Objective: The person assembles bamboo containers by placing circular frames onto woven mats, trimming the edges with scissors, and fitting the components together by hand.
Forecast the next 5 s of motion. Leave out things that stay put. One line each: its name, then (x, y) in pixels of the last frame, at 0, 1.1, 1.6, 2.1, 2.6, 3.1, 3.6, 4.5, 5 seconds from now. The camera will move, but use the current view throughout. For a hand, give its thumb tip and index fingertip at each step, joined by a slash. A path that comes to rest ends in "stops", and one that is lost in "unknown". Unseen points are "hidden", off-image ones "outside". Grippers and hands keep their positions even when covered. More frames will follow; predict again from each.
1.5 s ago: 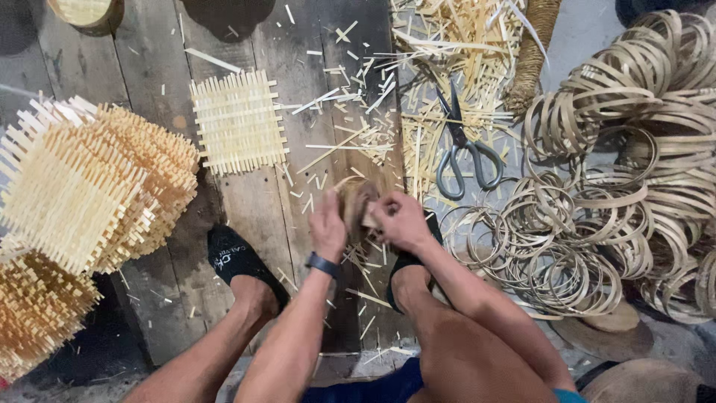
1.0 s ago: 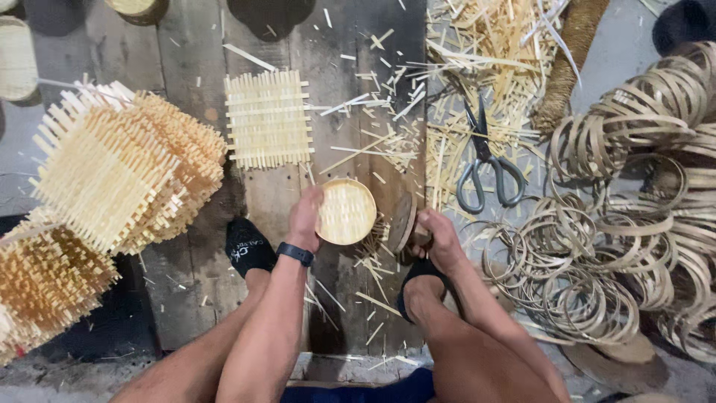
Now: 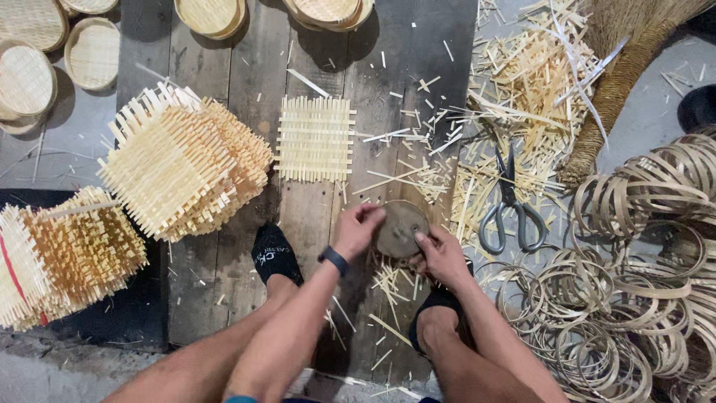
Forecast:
woven bamboo mat: (315, 139) (401, 226) (393, 226) (389, 225) (425, 195) stops
bamboo ring frame: hidden hidden hidden hidden hidden (549, 256) (489, 263) hidden hidden
left hand: (383, 212)/(379, 205) (391, 273)/(400, 258) (366, 226)/(360, 216) (368, 227)/(360, 212) (353, 214)/(333, 200) (427, 216)/(428, 204) (465, 248)/(472, 225) (447, 184)/(465, 214) (498, 213)/(500, 236)
right hand: (418, 234)/(414, 235) (432, 237)/(434, 231) (427, 236)/(432, 234) (425, 235)/(431, 233) (598, 256)/(616, 251) (601, 271)/(589, 267) (528, 270)/(545, 239) (413, 239)/(428, 216) (400, 177)/(393, 160)

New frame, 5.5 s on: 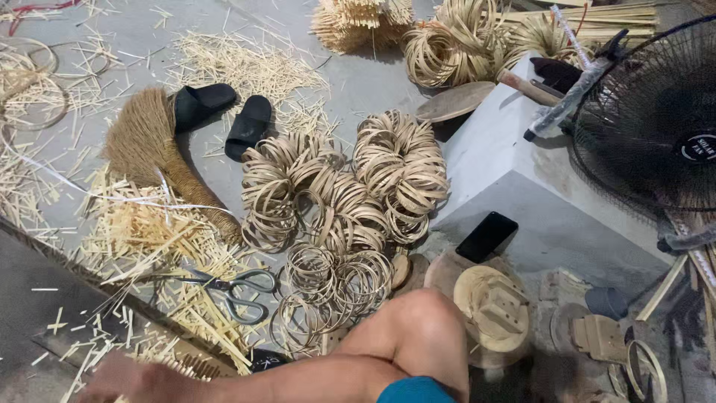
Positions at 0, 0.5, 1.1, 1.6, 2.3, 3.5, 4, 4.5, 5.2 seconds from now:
woven bamboo mat: (192, 367) (192, 367) (192, 367) (192, 367) (192, 367) (192, 367) (192, 367) (168, 380) (183, 375)
bamboo ring frame: hidden hidden outside outside (168, 391) (170, 386) (173, 387) (173, 381) (180, 386)
left hand: (159, 353)/(173, 362) outside outside outside outside outside outside outside (140, 374)/(138, 372)
right hand: outside (142, 370)/(123, 378) (124, 372)/(160, 367) (132, 349)/(165, 359) (175, 360)/(177, 350) (182, 360)/(184, 349) (187, 356)/(189, 346) (176, 402)/outside outside

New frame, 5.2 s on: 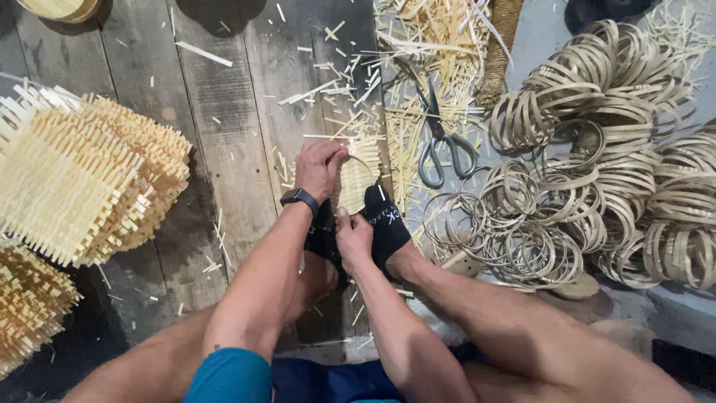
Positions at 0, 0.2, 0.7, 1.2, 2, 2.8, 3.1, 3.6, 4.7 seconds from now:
round wooden mold with handle: hidden hidden hidden hidden hidden (344, 183) (362, 150) (351, 162) (351, 161)
woven bamboo mat: (354, 177) (353, 174) (353, 177) (344, 188) (341, 185) (341, 185) (361, 156) (351, 159) (353, 159)
bamboo ring frame: (348, 184) (347, 181) (346, 183) (345, 191) (341, 186) (341, 184) (360, 152) hidden hidden
large metal scissors: (437, 130) (437, 130) (437, 130) (437, 130) (437, 130) (419, 138) (432, 157) (408, 175) (394, 162)
left hand: (344, 153)/(342, 149) (343, 152)/(342, 147) (338, 150)/(339, 149) (335, 155)/(332, 155) (312, 167)/(299, 160) (357, 202)/(343, 169) (351, 181)/(372, 150) (360, 174)/(349, 149) (361, 178)/(359, 149)
right hand: (340, 208)/(336, 223) (346, 207)/(338, 219) (342, 207)/(336, 222) (362, 170)/(366, 179) (349, 135)/(357, 119) (427, 176)/(443, 155) (438, 189)/(438, 178) (419, 191)/(435, 172) (423, 168)/(431, 157)

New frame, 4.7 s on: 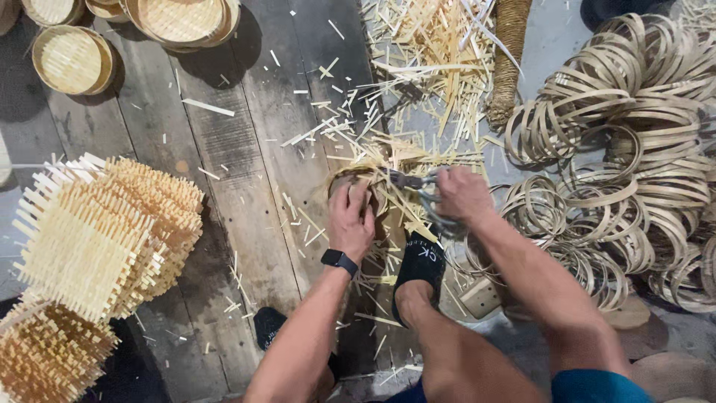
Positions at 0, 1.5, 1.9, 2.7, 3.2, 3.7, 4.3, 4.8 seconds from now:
round wooden mold with handle: (356, 193) (352, 200) (348, 204) (350, 207) (351, 203) (353, 204) (357, 216) (360, 233)
woven bamboo mat: (360, 188) (355, 198) (351, 199) (354, 203) (354, 201) (357, 201) (358, 210) (362, 223)
large metal scissors: (412, 182) (407, 189) (406, 190) (402, 191) (405, 189) (404, 192) (450, 143) (451, 140)
left hand: (368, 207)/(363, 181) (354, 222)/(356, 192) (359, 221)/(339, 191) (363, 229)/(362, 195) (356, 229)/(372, 198) (353, 229)/(376, 208) (343, 200)/(335, 188) (348, 208)/(350, 202)
right hand: (439, 190)/(448, 177) (437, 201)/(447, 181) (430, 200)/(442, 181) (434, 199)/(442, 188) (433, 195)/(444, 189) (427, 198)/(439, 185) (439, 173)/(458, 148) (375, 222)/(373, 206)

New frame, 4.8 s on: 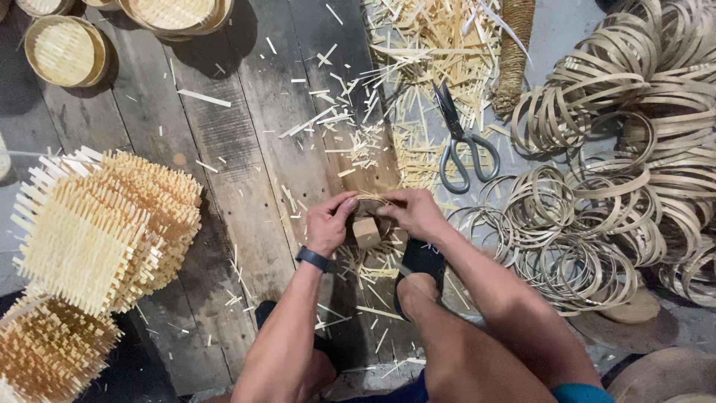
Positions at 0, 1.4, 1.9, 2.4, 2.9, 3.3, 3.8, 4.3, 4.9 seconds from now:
round wooden mold with handle: (366, 225) (359, 207) (360, 206) (366, 211) (383, 209) (384, 207) (355, 193) (353, 190) hidden
woven bamboo mat: (366, 216) (359, 210) (360, 208) (358, 208) (336, 219) (79, 24) stops
bamboo ring frame: (366, 221) (359, 208) (360, 208) (358, 207) (337, 219) hidden hidden hidden hidden
woven bamboo mat: hidden hidden hidden hidden (86, 237) (86, 237) (86, 237) (84, 225) (344, 191)
left hand: (353, 200)/(356, 194) (340, 212)/(347, 218) (341, 217)/(348, 215) (345, 195)/(351, 188) (313, 194)/(317, 203) (239, 153)/(250, 159) (288, 192)/(261, 172) (129, 251)/(112, 237) (361, 237)/(366, 224)
right hand: (381, 214)/(379, 198) (382, 208)/(385, 216) (382, 213)/(385, 215) (361, 224)/(375, 216) (388, 215)/(389, 214) (393, 210)/(392, 215) (375, 189)/(371, 198) (386, 196)/(385, 215) (390, 190)/(388, 195)

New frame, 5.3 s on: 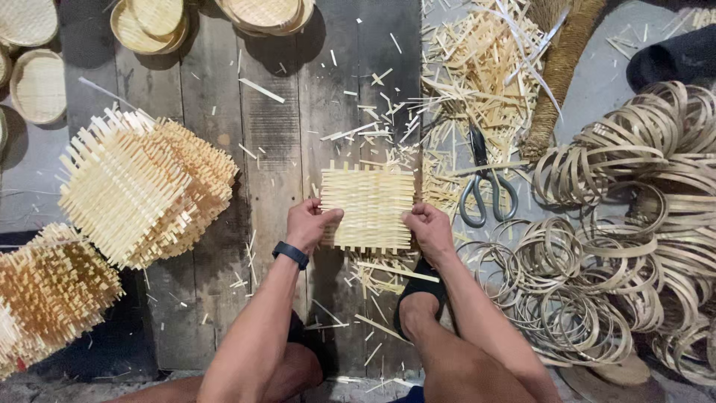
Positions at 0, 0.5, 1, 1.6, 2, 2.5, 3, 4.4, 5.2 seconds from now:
bamboo ring frame: hidden hidden (491, 261) (506, 249) (436, 238) (404, 271) (407, 277) (390, 240) (383, 202)
left hand: (341, 211)/(334, 204) (340, 210)/(334, 202) (323, 206)/(302, 194) (403, 217)/(407, 196) (406, 219)/(405, 214) (387, 182)/(390, 224) (368, 188)/(378, 231) (360, 192)/(373, 209) (347, 191)/(349, 190)
right hand: (405, 217)/(408, 217) (397, 215)/(405, 217) (489, 231)/(503, 217) (506, 214)/(508, 213) (463, 203)/(449, 201) (401, 239)/(395, 224) (392, 235)/(387, 219) (414, 194)/(417, 216) (423, 195)/(428, 186)

